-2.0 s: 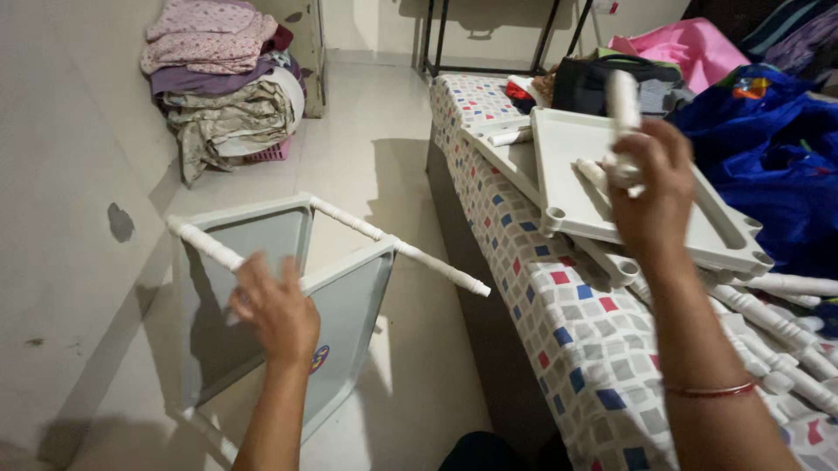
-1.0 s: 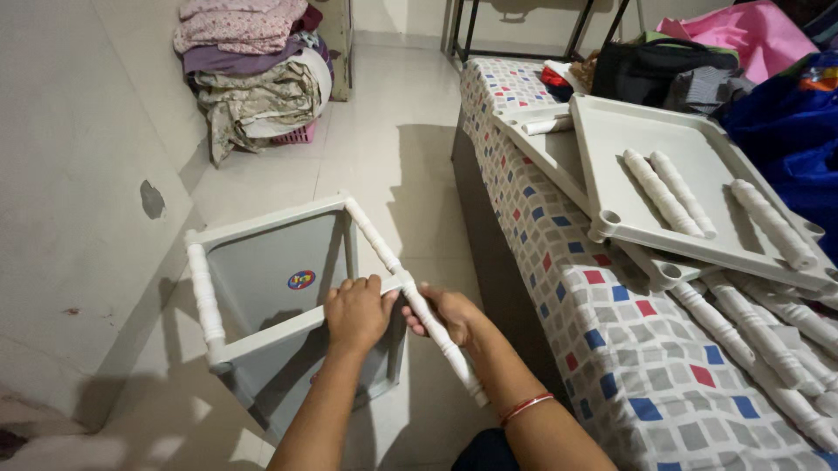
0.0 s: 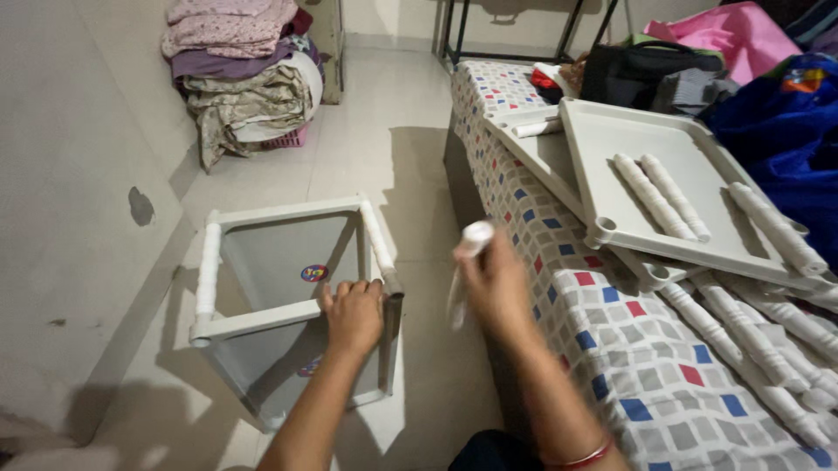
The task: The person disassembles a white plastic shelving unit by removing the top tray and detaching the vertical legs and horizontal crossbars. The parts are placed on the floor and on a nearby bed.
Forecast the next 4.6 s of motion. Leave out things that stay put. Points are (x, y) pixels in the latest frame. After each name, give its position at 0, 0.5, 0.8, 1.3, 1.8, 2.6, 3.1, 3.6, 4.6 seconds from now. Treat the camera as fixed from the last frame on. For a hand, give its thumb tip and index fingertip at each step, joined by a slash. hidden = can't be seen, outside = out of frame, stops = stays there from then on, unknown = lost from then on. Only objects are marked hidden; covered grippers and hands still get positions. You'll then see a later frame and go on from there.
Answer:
white plastic shelf tray with sticker: (301, 360) (306, 347) (307, 344) (305, 340) (289, 348) (262, 348) (251, 326) stops
white plastic shelf tray with sticker: (299, 268) (335, 257) (362, 261) (360, 259) (371, 263) (387, 265) (382, 280) (377, 285) (379, 302)
white ribbed plastic rod: (465, 268) (689, 166) (705, 209) stops
white ribbed plastic rod: (376, 235) (397, 250) (406, 267) (414, 254) (429, 259) (420, 280) (369, 318) (344, 329) (483, 191)
white ribbed plastic rod: (208, 268) (238, 242) (264, 225) (261, 224) (281, 225) (295, 210) (291, 213) stops
white ribbed plastic rod: hidden hidden hidden hidden (395, 363) (386, 391) (371, 407) (371, 409) (378, 412)
left hand: (381, 295)/(378, 285) (393, 299)/(379, 301) (401, 323)/(377, 309) (396, 330)/(383, 311) (384, 372)/(367, 356) (316, 413)/(299, 388) (343, 344)/(346, 309) (380, 316)/(376, 311) (414, 222)/(402, 205)
right hand: (462, 248)/(477, 240) (678, 205)/(689, 184) (556, 232)/(556, 207) (398, 265)/(407, 264) (417, 255)/(419, 265) (428, 256)/(423, 259) (382, 324)/(378, 335) (413, 271)/(417, 282) (481, 241)/(468, 257)

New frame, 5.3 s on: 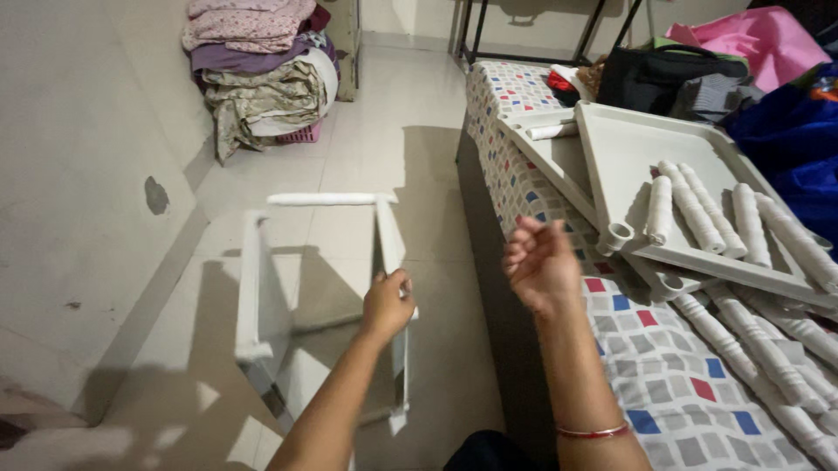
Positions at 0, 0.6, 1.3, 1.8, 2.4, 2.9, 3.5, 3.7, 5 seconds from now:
white plastic shelf tray with sticker: (264, 314) (291, 267) (368, 259) (365, 253) (365, 251) (361, 254) (373, 254) (371, 262) (370, 269)
white plastic shelf tray with sticker: (390, 307) (356, 364) (326, 363) (314, 348) (301, 350) (300, 353) (302, 345) (299, 350) (292, 350)
white ribbed plastic rod: (322, 199) (393, 234) (439, 271) (428, 281) (416, 282) (415, 286) (422, 295) (447, 253) (639, 202)
white ribbed plastic rod: (327, 323) hidden hidden hidden hidden hidden hidden hidden (389, 385)
left hand: (407, 297)/(406, 287) (317, 337)/(330, 308) (421, 336)/(411, 315) (417, 349)/(403, 321) (395, 359)/(382, 325) (397, 358)/(387, 329) (393, 364)/(383, 343) (392, 364)/(382, 346) (378, 367)/(364, 354)
right hand: (561, 222)/(526, 226) (425, 267)/(432, 252) (424, 286)/(426, 289) (429, 268)/(417, 285) (397, 280)/(400, 293) (393, 285)/(402, 293) (416, 279)/(420, 287) (440, 255)/(435, 256) (439, 244)/(462, 221)

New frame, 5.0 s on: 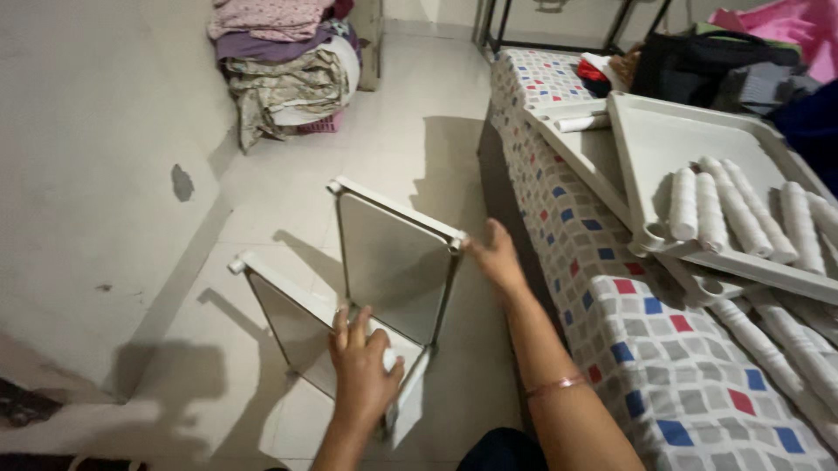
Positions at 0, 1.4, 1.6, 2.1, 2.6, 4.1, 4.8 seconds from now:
white plastic shelf tray with sticker: (393, 262) (381, 278) (384, 298) (399, 287) (434, 306) (438, 234) (447, 213)
white plastic shelf tray with sticker: (314, 340) (291, 322) (302, 348) (295, 343) (339, 369) (337, 313) (316, 322)
white ribbed plastic rod: (410, 379) (320, 422) (320, 420) (311, 379) (291, 319) (376, 346) (329, 336)
white ribbed plastic rod: hidden hidden (404, 429) (399, 435) (445, 432) (358, 207) (331, 200)
left hand: (400, 361)/(386, 347) (386, 412)/(385, 406) (387, 395)/(379, 390) (375, 343)/(366, 345) (352, 264)/(338, 262) (441, 327)/(437, 330) (385, 322)/(388, 312)
right hand: (463, 238)/(488, 215) (373, 310)/(373, 307) (374, 355)/(392, 342) (391, 314)/(405, 299) (408, 297)/(415, 274) (453, 290)/(456, 274) (493, 267)/(486, 247)

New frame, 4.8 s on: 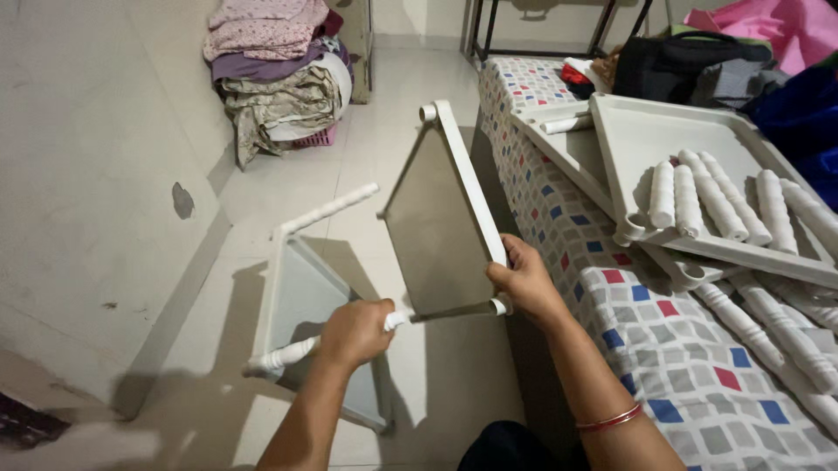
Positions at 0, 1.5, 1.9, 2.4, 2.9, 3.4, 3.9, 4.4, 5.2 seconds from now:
white plastic shelf tray with sticker: (443, 216) (718, 164) stops
white plastic shelf tray with sticker: (321, 327) (344, 319) (376, 356) (416, 343) (436, 353) (434, 359) (456, 300) (456, 329) (499, 277)
white ribbed plastic rod: (334, 340) (352, 338) (348, 340) (362, 305) (377, 275) (348, 268) (371, 270) (360, 224) (307, 219)
white ribbed plastic rod: (330, 208) (357, 202) (239, 314) (353, 470) (370, 458) (387, 446) (405, 433) (410, 418) (416, 395)
left hand: (388, 324)/(390, 315) (413, 324)/(406, 322) (365, 270)/(354, 282) (289, 275)/(311, 286) (350, 254)/(362, 257) (355, 235)/(378, 259) (357, 241)/(387, 261) (353, 203)/(383, 200) (306, 195)/(323, 206)
right hand: (489, 266)/(482, 247) (742, 194)/(812, 159) (475, 273)/(473, 254) (424, 324)/(436, 306) (444, 313)/(452, 276) (422, 313)/(443, 266) (448, 301)/(472, 253) (449, 292)/(470, 237) (491, 264)/(522, 219)

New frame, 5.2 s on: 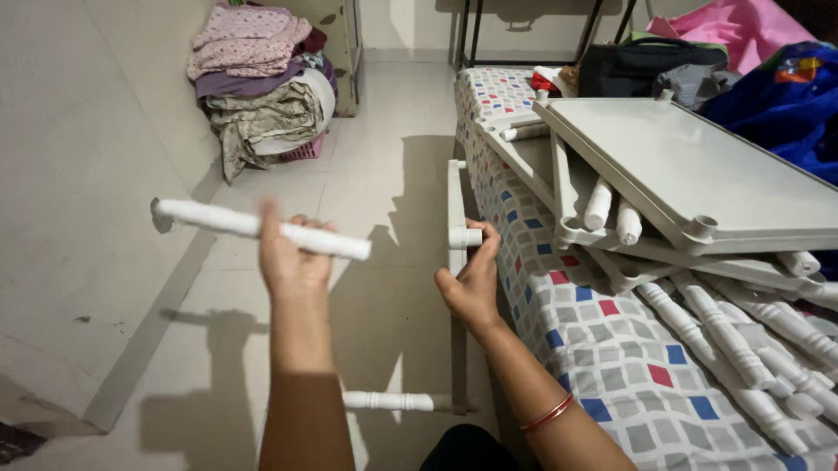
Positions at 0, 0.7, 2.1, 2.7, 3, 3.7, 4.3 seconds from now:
white plastic shelf tray with sticker: (457, 281) (432, 298) (288, 332) (320, 344) (318, 310) (302, 311) (181, 335)
white ribbed plastic rod: (264, 229) outside hidden hidden hidden hidden hidden
white ribbed plastic rod: (373, 400) (331, 422) (405, 269) (402, 289) (394, 276) (385, 374) (447, 307)
left hand: (262, 206)/(281, 216) outside (358, 343)/(357, 322) (382, 360)/(316, 325) (364, 347)/(336, 303) (331, 300)/(330, 275) (212, 249)/(205, 228)
right hand: (449, 269)/(477, 223) (443, 263)/(477, 224) (409, 277)/(398, 282) (390, 269)/(386, 288) (370, 259)/(368, 280) (347, 324)/(335, 326) (396, 297)/(401, 282)

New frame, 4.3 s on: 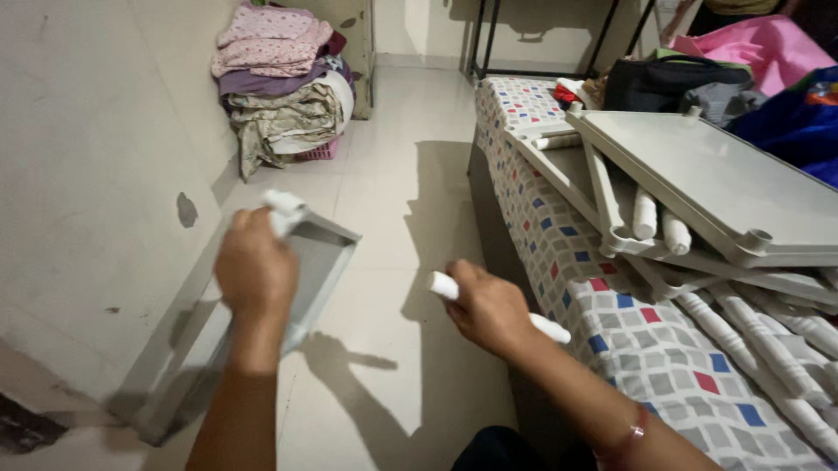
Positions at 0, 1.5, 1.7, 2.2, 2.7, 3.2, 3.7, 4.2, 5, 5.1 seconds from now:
white plastic shelf tray with sticker: (249, 321) (358, 334) (389, 314) (412, 340) (406, 378) (406, 368) stops
white ribbed plastic rod: (500, 307) (589, 184) outside outside stops
left hand: (272, 239)/(267, 218) (334, 330)/(310, 335) (319, 351)/(314, 354) (350, 389)/(351, 382) (355, 432)/(362, 432) (396, 388)/(384, 377) (414, 347)/(415, 339) (351, 405)/(344, 408) (371, 421)/(367, 390) (380, 429)/(376, 397)
right hand: (448, 295)/(454, 281) (612, 264)/(619, 216) outside outside (498, 289)/(456, 298) (511, 295)/(475, 302) (513, 285)/(472, 287) (473, 352)/(471, 297) (581, 253)/(581, 226) (707, 243)/(712, 217)

